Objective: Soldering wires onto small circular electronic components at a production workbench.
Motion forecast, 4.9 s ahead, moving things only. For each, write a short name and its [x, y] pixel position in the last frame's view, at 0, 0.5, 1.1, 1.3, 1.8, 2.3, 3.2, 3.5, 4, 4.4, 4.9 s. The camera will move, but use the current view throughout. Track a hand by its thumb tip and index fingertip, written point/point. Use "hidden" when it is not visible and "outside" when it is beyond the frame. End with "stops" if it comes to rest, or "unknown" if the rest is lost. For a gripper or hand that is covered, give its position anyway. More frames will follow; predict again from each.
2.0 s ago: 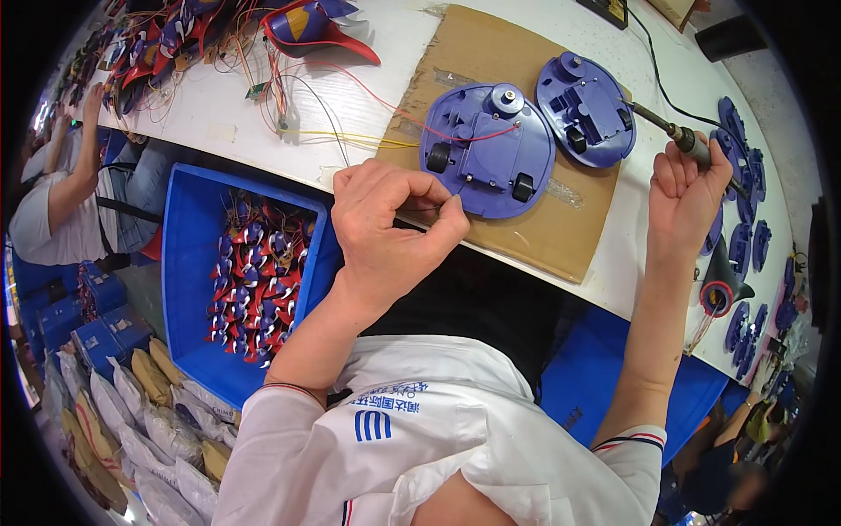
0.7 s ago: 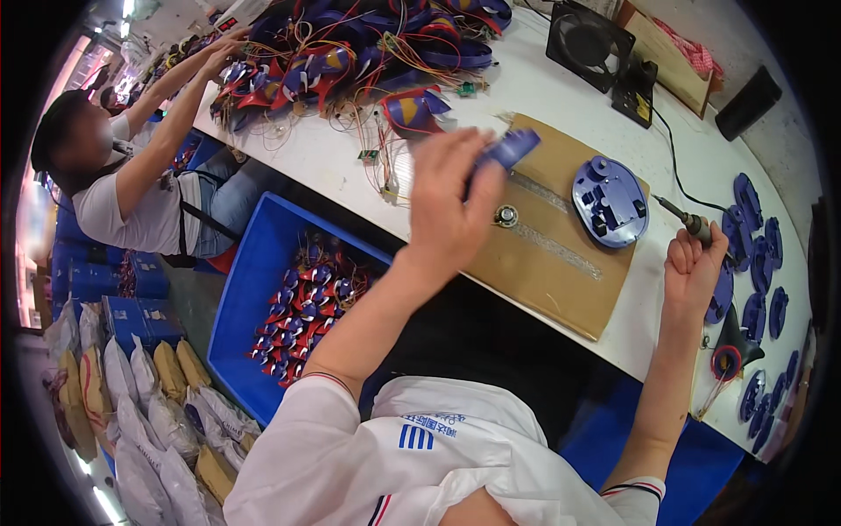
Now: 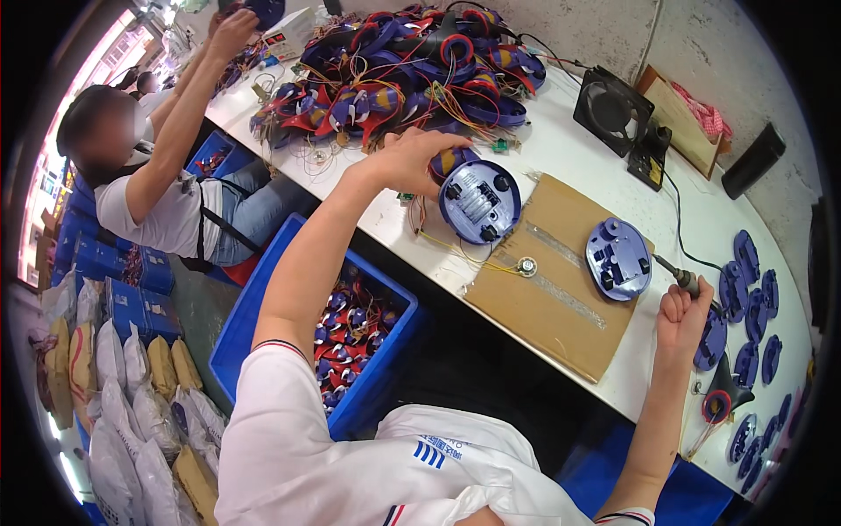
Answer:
round purple wheeled base: [480, 201] [480, 201] [476, 195] [458, 197] [364, 138] hidden hidden hidden hidden hidden hidden
red, purple and yellow wired toy shell: [451, 162] [401, 129] [508, 189] [482, 188] [366, 127] [388, 135] [364, 116] [364, 115] [362, 120] [353, 115] [339, 110]
left hand: [441, 182]/[462, 149] [432, 162]/[416, 124] [510, 223]/[483, 162] [487, 220]/[457, 170] [387, 139]/[331, 133] [437, 152]/[355, 130] [397, 135]/[322, 108] [398, 137]/[326, 109] [431, 128]/[353, 106] [421, 116]/[350, 98] [395, 119]/[328, 99]
right hand: [699, 275]/[690, 277] [698, 274]/[688, 280] [695, 272]/[688, 279] [696, 270]/[690, 279] [692, 268]/[687, 280] [690, 271]/[685, 285] [686, 274]/[681, 289] [689, 276]/[683, 292] [684, 273]/[679, 288] stops

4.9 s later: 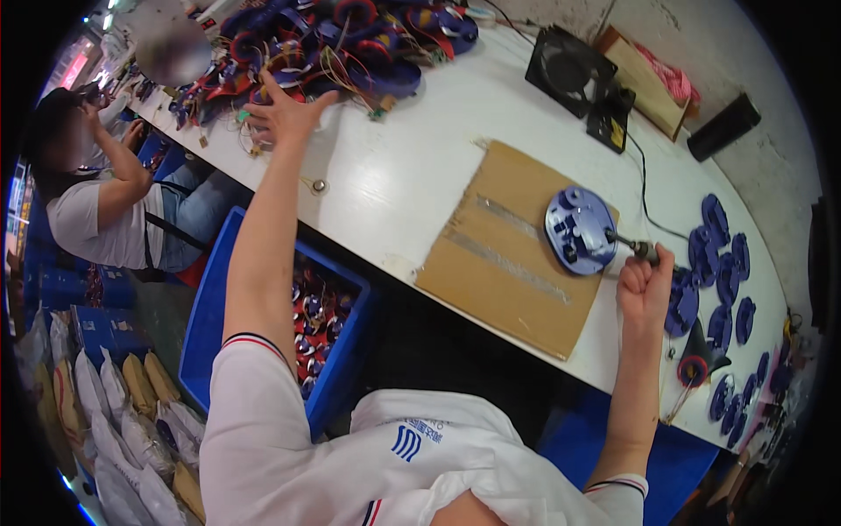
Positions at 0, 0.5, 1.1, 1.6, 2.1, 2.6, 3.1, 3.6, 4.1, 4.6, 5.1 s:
soldering iron with gray grip: [644, 251] [646, 246] [671, 248] [668, 253] [689, 238] [690, 242] [659, 246] [659, 247] [660, 242] [664, 245] [669, 232]
round purple wheeled base: [580, 230] [580, 230] [589, 229] [552, 261] [544, 265] stops
wired toy shell with red ring: hidden hidden hidden hidden hidden hidden [284, 279] [196, 299] [118, 242] [161, 212] [187, 267]
red, purple and yellow wired toy shell: hidden hidden hidden hidden hidden hidden hidden hidden hidden [266, 280] [310, 324]
left hand: [336, 93]/[264, 79] [363, 111]/[281, 100] [582, 271]/[573, 179] [516, 296]/[573, 215] [223, 255]/[237, 274] [302, 258]/[299, 261] [334, 273]/[316, 266] [221, 292]/[207, 275] [132, 242]/[129, 222] [157, 207]/[159, 178] [188, 258]/[194, 250]
right hand: [658, 245]/[653, 259] [661, 240]/[652, 249] [683, 247]/[673, 253] [680, 245]/[671, 249] [691, 243]/[688, 245] [693, 244]/[692, 248] [676, 249]/[669, 260] [675, 245]/[669, 257] [671, 237]/[663, 246] [666, 244]/[664, 256] [674, 236]/[670, 242]

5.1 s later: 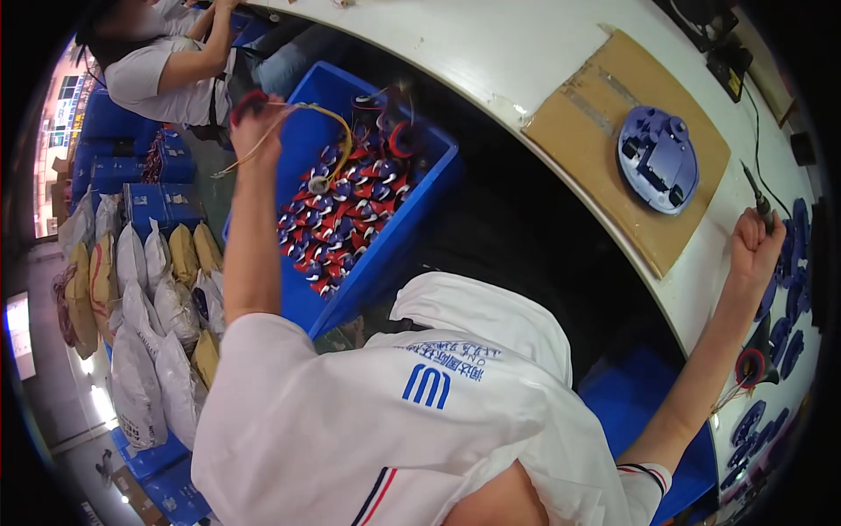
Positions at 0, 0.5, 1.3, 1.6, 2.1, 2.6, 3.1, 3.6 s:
soldering iron with gray grip: [763, 208] [765, 218] [764, 220] [764, 212] [755, 223] [764, 215] [768, 221] [756, 215]
wired toy shell with red ring: [251, 100] [282, 211] stops
red, purple and yellow wired toy shell: [396, 131] [396, 131] [390, 145] [246, 142] [198, 80] outside outside outside
left hand: [254, 103]/[262, 96] [290, 180]/[290, 179] [404, 154]/[407, 148] [233, 150]/[240, 135] [200, 81]/[216, 47] unknown
right hand: [767, 214]/[763, 218] [768, 219]/[766, 224] [769, 224]/[767, 229] [767, 215]/[766, 222] [762, 219]/[755, 227] [776, 219]/[767, 224] [780, 225]/[771, 229] [770, 215]/[762, 210]

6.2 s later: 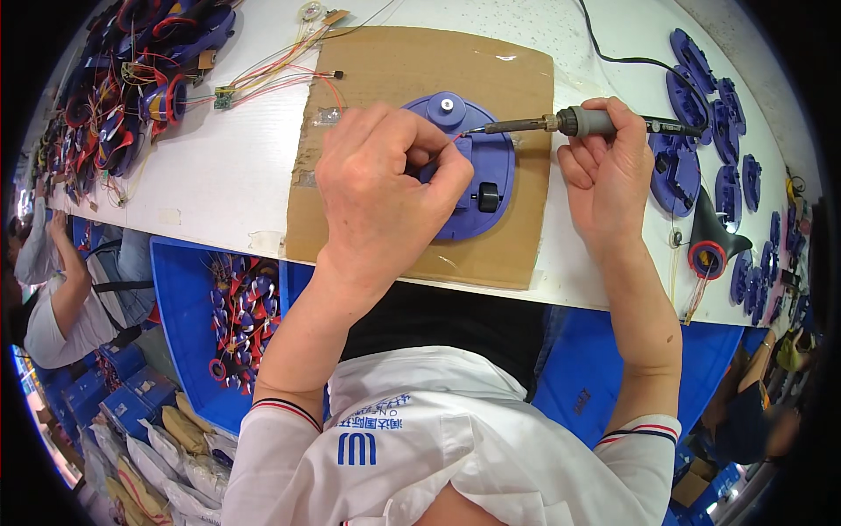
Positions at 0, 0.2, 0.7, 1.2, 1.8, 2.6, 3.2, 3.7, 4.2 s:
soldering iron with gray grip: [586, 122] [590, 121] [594, 120] [605, 120] [620, 122] [564, 157] stops
right hand: [612, 104]/[590, 111] [615, 104]/[591, 107] [620, 104]/[595, 105] [629, 104]/[605, 104] [640, 105]/[617, 103] [600, 127]/[572, 135] [601, 125]/[572, 133] [602, 124]/[568, 130] [600, 123]/[567, 129]

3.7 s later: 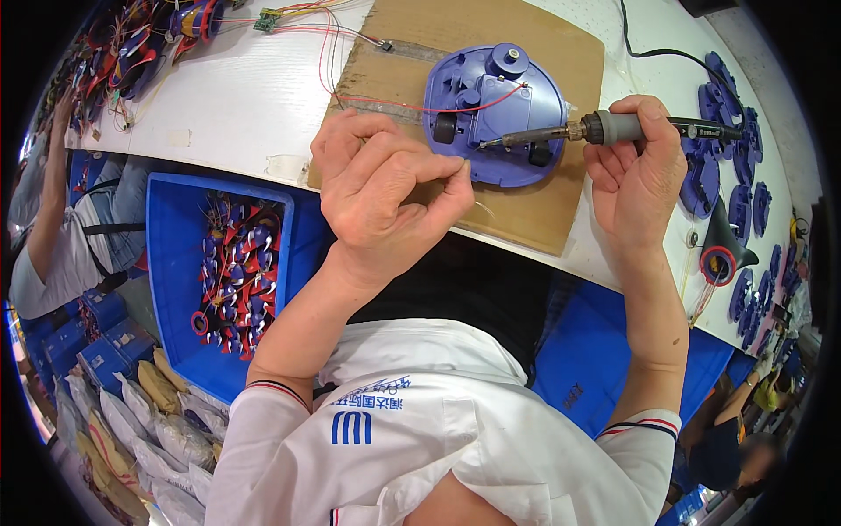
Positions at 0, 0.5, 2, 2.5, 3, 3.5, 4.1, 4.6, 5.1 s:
soldering iron with gray grip: [611, 128] [615, 127] [613, 127] [619, 128] [633, 125] [680, 118] [639, 97] [658, 108] [650, 105]
round purple wheeled base: [495, 116] [495, 116] [495, 116] [495, 116] [495, 116] [495, 116] [495, 116] [495, 116] [248, 33]
red, purple and yellow wired toy shell: [197, 18] [197, 18] [197, 18] [197, 18] [197, 18] [197, 18] [189, 41] [197, 28] [225, 45]
left hand: [447, 166]/[449, 173] [446, 166]/[449, 173] [448, 165]/[451, 176] [449, 166]/[451, 178] [449, 166]/[452, 178] [486, 171]/[490, 109] [234, 36]/[205, 29] [220, 23]/[175, 14] [278, 55]/[208, 17]
right hand: [651, 106]/[619, 106] [650, 105]/[618, 104] [650, 106]/[618, 108] [656, 107]/[623, 104] [668, 109]/[637, 101] [706, 112]/[682, 96] [667, 91]/[653, 91] [679, 103]/[664, 108] [675, 100]/[658, 106]

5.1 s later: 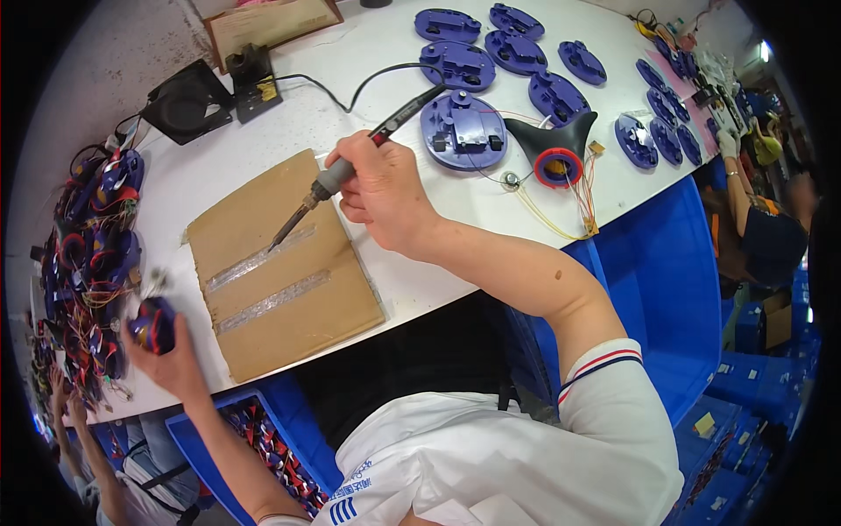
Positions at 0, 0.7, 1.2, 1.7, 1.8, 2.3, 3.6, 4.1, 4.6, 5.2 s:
soldering iron with gray grip: [335, 176] [342, 12] [411, 0] outside [474, 12] [472, 59] [391, 131] [399, 137] [391, 151] [400, 151]
round purple wheeled base: [152, 325] [125, 349] stops
red, purple and yellow wired toy shell: [149, 327] [108, 348] stops
black wired toy shell with red ring: [556, 151] [556, 151] [565, 207] [142, 285] [135, 293] [149, 279] stops
round purple wheeled base: [463, 131] [463, 131] [463, 131] [463, 131] [441, 141] [379, 182] [298, 281] [298, 267] stops
left hand: [178, 317]/[128, 318] [464, 188]/[455, 148] [587, 221]/[571, 157] [163, 280]/[138, 271] [153, 283]/[128, 284] [310, 232]/[236, 182] [325, 321]/[264, 251] [347, 286]/[268, 239] [349, 301]/[265, 248] [204, 314]/[197, 309]
right hand: [347, 148]/[342, 167] [365, 0]/[354, 14] outside outside outside/[487, 10] [472, 49]/[475, 59] [396, 111]/[386, 126] [402, 116]/[392, 129] [392, 129]/[383, 141] [401, 125]/[395, 138]

